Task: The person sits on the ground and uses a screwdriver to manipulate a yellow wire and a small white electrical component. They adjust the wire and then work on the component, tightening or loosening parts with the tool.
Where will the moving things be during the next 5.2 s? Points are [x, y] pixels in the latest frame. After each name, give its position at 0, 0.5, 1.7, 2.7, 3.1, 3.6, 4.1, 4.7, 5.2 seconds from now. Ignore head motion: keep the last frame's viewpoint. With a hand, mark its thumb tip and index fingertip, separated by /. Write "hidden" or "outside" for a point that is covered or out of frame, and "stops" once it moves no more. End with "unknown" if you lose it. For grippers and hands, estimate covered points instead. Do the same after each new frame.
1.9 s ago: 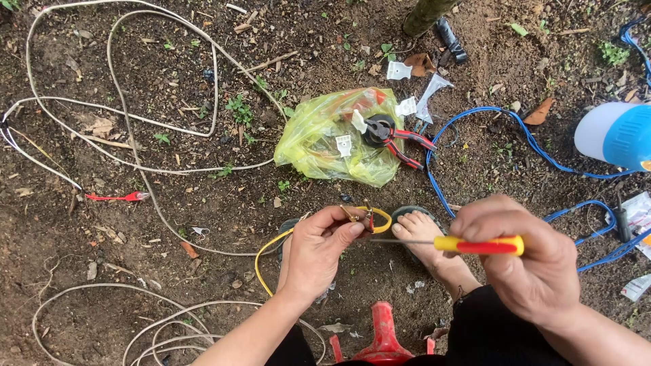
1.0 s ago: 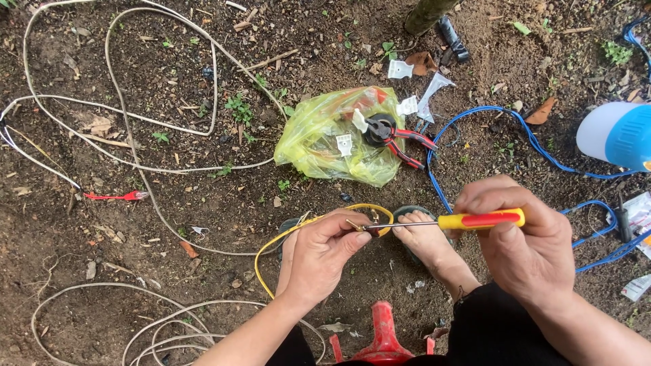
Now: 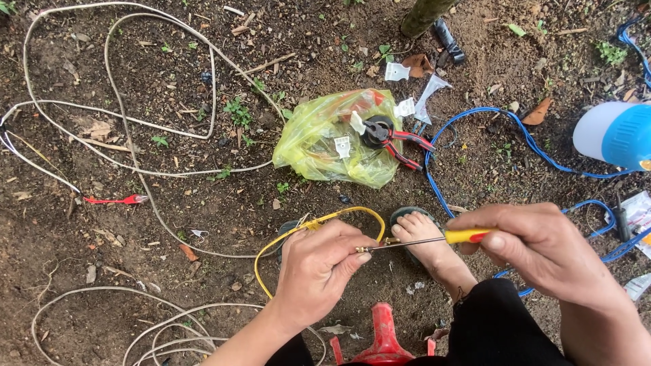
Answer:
yellow and red screwdriver: [454, 237] [435, 269] [437, 270] [429, 267] [439, 269] [396, 265] [437, 228] [406, 259] [422, 242]
yellow wire: [281, 238] [283, 235] [285, 236] [286, 236] [285, 237] [342, 219] [335, 221] [279, 242] [284, 233]
small brass plug pin: [362, 249] [352, 268] [353, 263] [351, 268] [346, 261] [309, 218] [324, 148] hidden hidden
small brass plug pin: hidden [383, 257] [377, 264] [379, 267] [374, 261] [358, 240] [417, 193] [384, 243] [358, 235]
left hand: [368, 256]/[374, 249] [350, 273]/[359, 261] [360, 268]/[364, 275] [358, 267]/[363, 265] [353, 262]/[363, 260] [320, 230]/[333, 233] [332, 154]/[336, 161] [387, 254]/[405, 251] [364, 242]/[372, 229]
right hand: [482, 238]/[457, 232] [445, 285]/[423, 262] [432, 282]/[408, 258] [424, 271]/[425, 257] [418, 253]/[427, 238] [363, 268]/[374, 265] [407, 223]/[404, 237] [381, 273]/[378, 277] [423, 253]/[405, 235]

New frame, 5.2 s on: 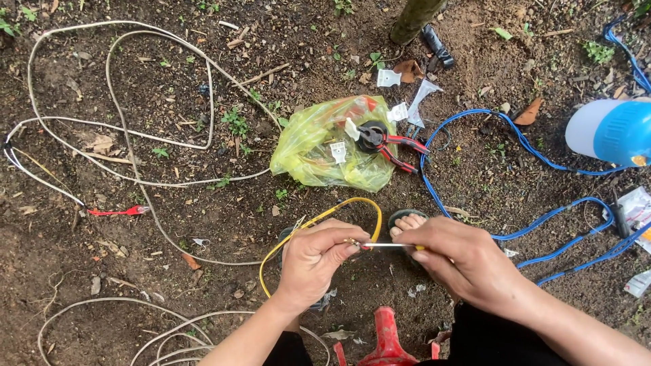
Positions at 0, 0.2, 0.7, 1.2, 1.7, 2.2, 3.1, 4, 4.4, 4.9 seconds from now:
yellow and red screwdriver: [417, 247] [408, 250] [409, 251] [413, 265] [421, 270] [429, 256] [426, 254] [413, 253] [423, 284] [436, 327]
yellow wire: [282, 243] [282, 242] [283, 241] [287, 240] [287, 239] [287, 240] [289, 238] [311, 221] [305, 293] outside
small brass plug pin: [353, 242] [352, 243] [351, 244] [357, 254] [354, 261] [349, 255] [351, 256] [343, 253] [314, 246] [315, 310]
left hand: [359, 249]/[367, 236] [360, 251]/[366, 238] [359, 251]/[365, 241] [360, 258]/[368, 248] [355, 266]/[360, 256] [355, 261]/[358, 253] [356, 261]/[360, 253] [349, 258]/[353, 258] [319, 260]/[331, 266] outside
right hand: [418, 258]/[399, 241] [421, 264]/[402, 246] [423, 264]/[403, 249] [423, 271]/[403, 277] [421, 277]/[407, 281] [426, 266]/[407, 246] [423, 262]/[422, 244] [423, 250]/[420, 238] [387, 227]/[384, 216] [382, 205]/[380, 196]

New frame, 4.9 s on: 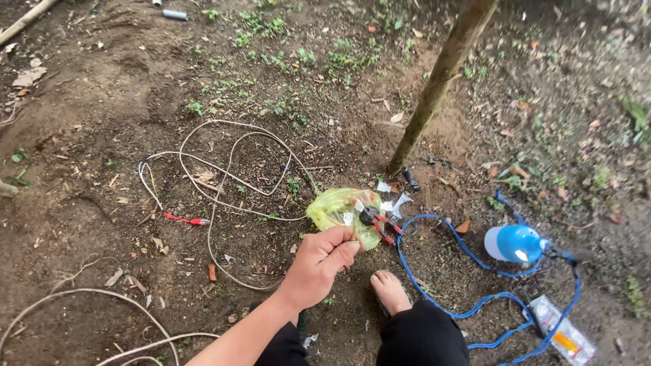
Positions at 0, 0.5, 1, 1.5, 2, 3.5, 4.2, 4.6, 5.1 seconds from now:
yellow and red screwdriver: [425, 249] [437, 265] [413, 298] [425, 304] [432, 310] [433, 338] [455, 289] [517, 234] [541, 244]
yellow wire: [313, 273] [272, 323] [270, 337] [265, 338] [266, 334] [285, 344] [291, 331] [295, 323] [316, 293]
small brass plug pin: [353, 231] [358, 259] [364, 296] [374, 301] [379, 302] [380, 310] [403, 296] hidden hidden
left hand: [357, 245]/[362, 254] [363, 293]/[377, 284] [365, 312]/[360, 261] [367, 320]/[375, 316] [371, 322]/[375, 323] [376, 327]/[378, 323] [392, 307]/[400, 305] [415, 301]/[420, 301] [299, 267]/[305, 261]
right hand: [374, 286]/[372, 276] [405, 261]/[398, 244] [373, 302]/[372, 292] [384, 302]/[385, 297] [386, 302]/[384, 296] [387, 325]/[390, 317] [412, 282]/[413, 283] [528, 205]/[508, 214] [515, 215]/[505, 226]

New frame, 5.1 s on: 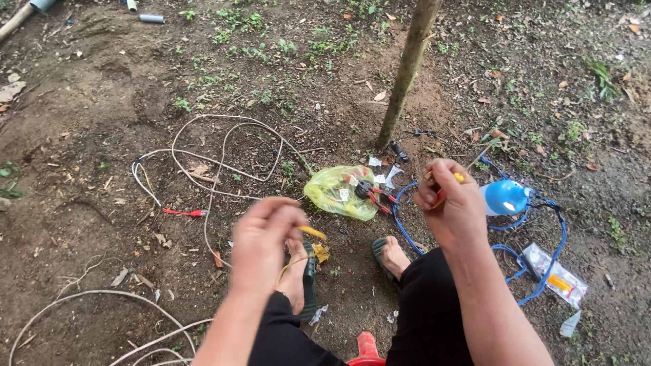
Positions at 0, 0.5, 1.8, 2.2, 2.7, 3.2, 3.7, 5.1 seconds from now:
yellow and red screwdriver: [459, 177] [443, 173] [383, 235] [382, 246] [383, 250] [387, 249] [387, 246] hidden
yellow wire: [305, 232] [121, 311] hidden hidden hidden hidden hidden [146, 331]
left hand: [292, 212]/[295, 206] outside [317, 273]/[316, 290] [309, 255]/[307, 274] [312, 252]/[309, 271] [314, 254]/[311, 271] [313, 262]/[308, 280] [322, 274]/[325, 288]
right hand: [439, 160]/[435, 170] [424, 157]/[418, 163] [375, 234]/[376, 232] [376, 246]/[375, 246] [376, 249]/[376, 249] [379, 249]/[379, 250] [381, 245]/[382, 247] [396, 265]/[399, 271]

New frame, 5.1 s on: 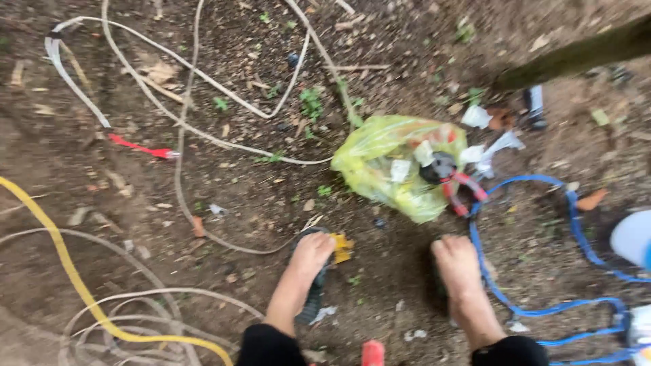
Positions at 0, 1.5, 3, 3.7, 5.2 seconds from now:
yellow wire: [86, 297] hidden outside stops
long beige cable: [182, 124] [182, 124] [182, 124] [147, 93] [194, 140]
left hand: [335, 239]/[334, 246] [332, 225]/[334, 238] [330, 227]/[328, 227] [291, 216]/[292, 207] [350, 206]/[359, 205]
right hand: [435, 247]/[435, 253] [434, 240]/[430, 242] [436, 239]/[434, 243] [424, 228]/[425, 232] [428, 233]/[426, 204]

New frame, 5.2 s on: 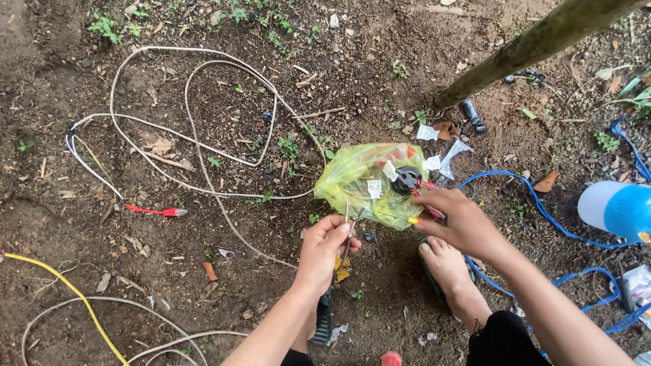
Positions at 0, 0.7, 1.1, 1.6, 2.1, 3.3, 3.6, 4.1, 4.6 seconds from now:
small white plug insert: [390, 171] [390, 171] [390, 171] [390, 171] [386, 178] [386, 242] [389, 246] [387, 248] [385, 256]
left hand: [345, 226]/[352, 223] [351, 239]/[353, 228] [353, 238]/[352, 233] [350, 234]/[351, 232] [355, 233]/[356, 228] [378, 261]/[370, 231] [378, 260]/[378, 240] [381, 267]/[379, 260] [373, 271]/[368, 257]
right hand: [422, 237]/[414, 212] [433, 262]/[428, 249] [435, 266]/[427, 251] [437, 268]/[428, 252] [389, 182]/[395, 167] [389, 247]/[379, 240] [388, 253]/[381, 247] [397, 248]/[394, 237] [397, 256]/[397, 248]

